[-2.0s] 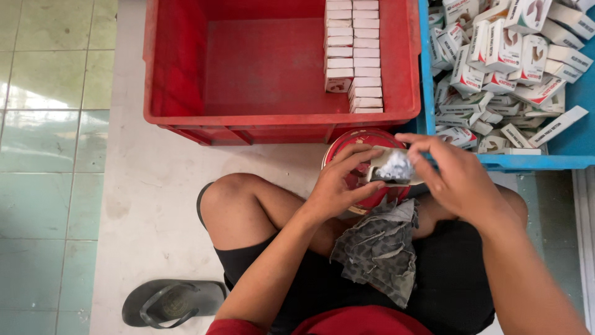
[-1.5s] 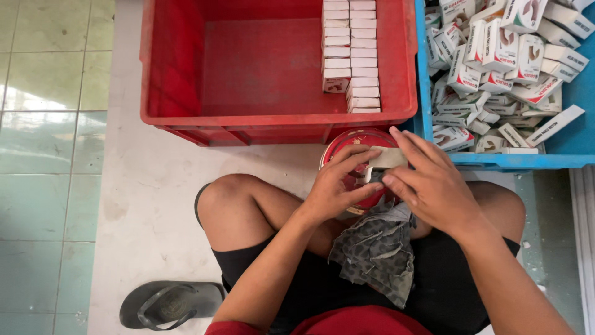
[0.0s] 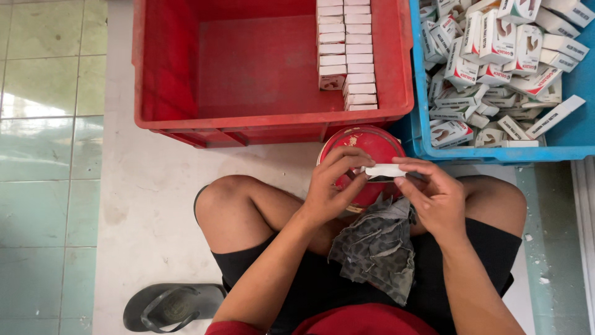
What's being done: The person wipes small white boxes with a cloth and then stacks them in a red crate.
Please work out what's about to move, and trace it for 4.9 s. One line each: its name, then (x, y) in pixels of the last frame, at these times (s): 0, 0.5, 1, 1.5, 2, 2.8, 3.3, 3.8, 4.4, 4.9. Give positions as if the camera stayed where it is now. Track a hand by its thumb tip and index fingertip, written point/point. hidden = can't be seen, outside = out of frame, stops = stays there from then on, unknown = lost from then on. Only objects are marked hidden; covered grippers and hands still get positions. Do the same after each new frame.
small white printed box: (385, 172) (385, 168) (384, 166) (383, 168) (382, 169) (379, 171) (384, 176) (388, 158) (392, 171) (389, 170)
left hand: (369, 174)/(374, 165) (370, 173)/(374, 165) (371, 173)/(373, 163) (373, 178)/(376, 169) (377, 181)/(375, 141) (370, 202)/(371, 145) (378, 203)/(371, 155) (364, 174)/(365, 156) (371, 189)/(375, 163) (372, 186)/(375, 164)
right hand: (397, 179)/(401, 167) (401, 171)/(396, 165) (400, 169)/(397, 165) (382, 185)/(392, 169) (397, 167)/(402, 146) (382, 172)/(394, 144) (397, 151)/(389, 147) (403, 162)/(408, 153) (367, 176)/(407, 140) (410, 159)/(409, 139)

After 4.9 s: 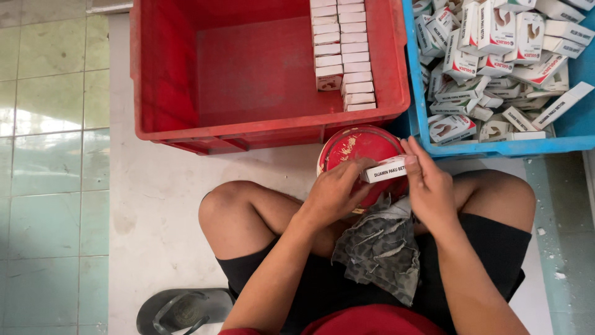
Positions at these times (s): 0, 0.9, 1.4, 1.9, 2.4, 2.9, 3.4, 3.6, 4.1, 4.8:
small white printed box: (387, 170) (383, 174) (379, 172) (335, 53) (330, 71) (328, 81) stops
left hand: (371, 187)/(373, 165) (366, 179)/(366, 139) (367, 180)/(370, 146) (323, 79)/(318, 59) (323, 89)/(324, 71) (325, 91)/(327, 46) (320, 94)/(322, 50) (321, 93)/(322, 49) (315, 95)/(324, 50) (320, 85)/(323, 42)
right hand: (408, 158)/(407, 138) (397, 170)/(390, 151) (395, 165)/(385, 144) (350, 60)/(341, 43) (348, 81)/(342, 77) (347, 66)/(335, 48) (346, 90)/(345, 44) (344, 91)/(347, 43) (349, 87)/(348, 46) (337, 90)/(337, 41)

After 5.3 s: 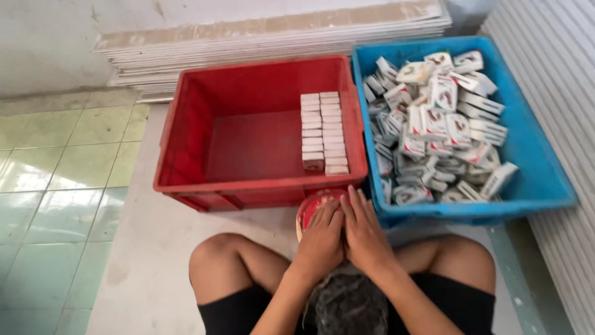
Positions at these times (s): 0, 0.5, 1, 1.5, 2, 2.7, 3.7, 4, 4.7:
small white printed box: hidden hidden hidden hidden hidden (405, 182) (335, 227) stops
left hand: (340, 236)/(345, 212) (345, 258)/(350, 249) (359, 266)/(369, 249) (455, 196)/(464, 168) (462, 136)/(463, 121) (417, 207)/(408, 155) (345, 251)/(332, 206) (336, 246)/(321, 203) (340, 250)/(322, 209)
right hand: (346, 232)/(343, 197) (350, 254)/(346, 229) (359, 264)/(355, 236) (454, 210)/(471, 174) (441, 181)/(454, 147) (413, 215)/(405, 172) (363, 229)/(356, 200) (330, 304)/(354, 261) (323, 295)/(348, 265)

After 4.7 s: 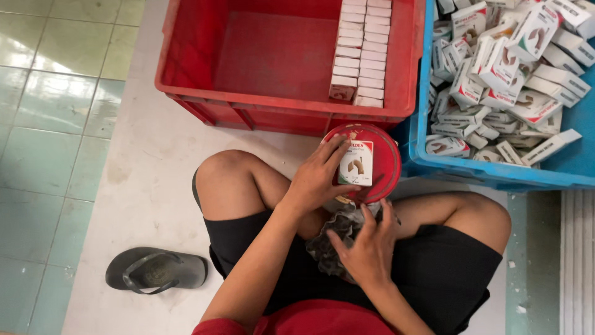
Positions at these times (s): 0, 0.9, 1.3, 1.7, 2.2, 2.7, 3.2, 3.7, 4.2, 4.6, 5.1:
grey patterned cloth: (346, 240) (398, 229) (394, 203) (394, 197) (389, 197) (382, 192) (387, 187) (401, 188) (393, 182) (391, 174) (410, 208)
left hand: (359, 189)/(349, 142) (355, 197)/(355, 149) (355, 195)/(353, 148) (350, 196)/(352, 143) (343, 192)/(344, 136) (333, 186)/(336, 138) (347, 192)/(339, 146) (364, 186)/(345, 131) (365, 189)/(357, 142) (366, 196)/(358, 145) (364, 199)/(373, 146)
right hand: (331, 230)/(365, 206) (397, 210)/(402, 179) (379, 194)/(374, 176) (376, 186)/(361, 161) (365, 189)/(348, 168) (350, 177)/(338, 158) (353, 203)/(365, 160) (402, 216)/(379, 190) (388, 203)/(358, 175) (380, 191)/(360, 158) (421, 225)/(399, 192)

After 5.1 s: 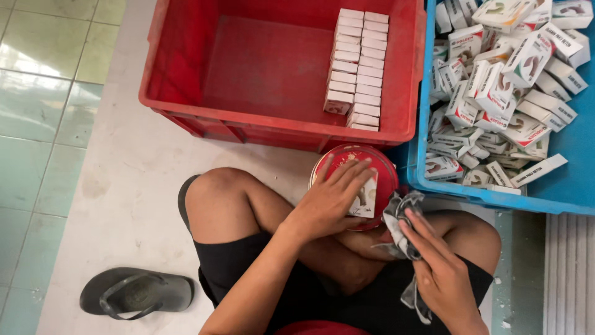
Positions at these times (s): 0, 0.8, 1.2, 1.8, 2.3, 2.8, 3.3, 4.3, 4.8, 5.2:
small white printed box: (363, 194) (354, 190) (348, 186) (359, 199) (362, 176) (358, 181) (361, 192) (359, 193) (357, 191) (367, 191)
grey patterned cloth: (405, 228) (393, 202) (390, 207) (382, 185) (396, 201) (388, 186) (392, 196) (390, 196) (389, 196) (395, 198)
left hand: (362, 223)/(374, 171) (348, 224)/(346, 166) (343, 222)/(345, 166) (356, 222)/(344, 175) (356, 210)/(361, 161) (367, 225)/(358, 161) (366, 228)/(361, 170) (359, 203)/(367, 173) (359, 208)/(361, 174) (365, 201)/(375, 188)
right hand: (421, 253)/(400, 220) (380, 205)/(362, 174) (370, 225)/(353, 189) (396, 203)/(368, 171) (388, 229)/(360, 208) (393, 213)/(368, 183) (402, 228)/(381, 193) (389, 218)/(377, 185) (388, 222)/(373, 189) (391, 228)/(378, 193)

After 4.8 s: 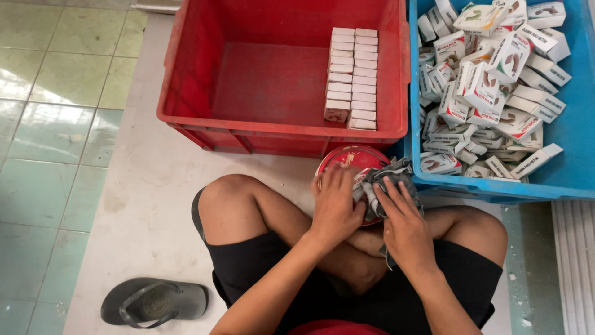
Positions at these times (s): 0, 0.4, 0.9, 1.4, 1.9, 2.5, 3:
small white printed box: (358, 189) (367, 187) (357, 188) (378, 179) (370, 178) (361, 177) (349, 177)
grey patterned cloth: (389, 191) (394, 191) (391, 191) (407, 205) (397, 186) (420, 176) (396, 186)
left hand: (361, 205)/(361, 172) (365, 196)/(373, 183) (363, 198)/(348, 186) (369, 193)/(374, 162) (349, 200)/(365, 175) (345, 196)/(371, 181) (349, 189)/(324, 163)
right hand: (390, 216)/(373, 185) (393, 221)/(377, 188) (391, 226)/(373, 187) (422, 220)/(411, 179) (387, 220)/(363, 188) (416, 223)/(404, 176) (395, 217)/(383, 179)

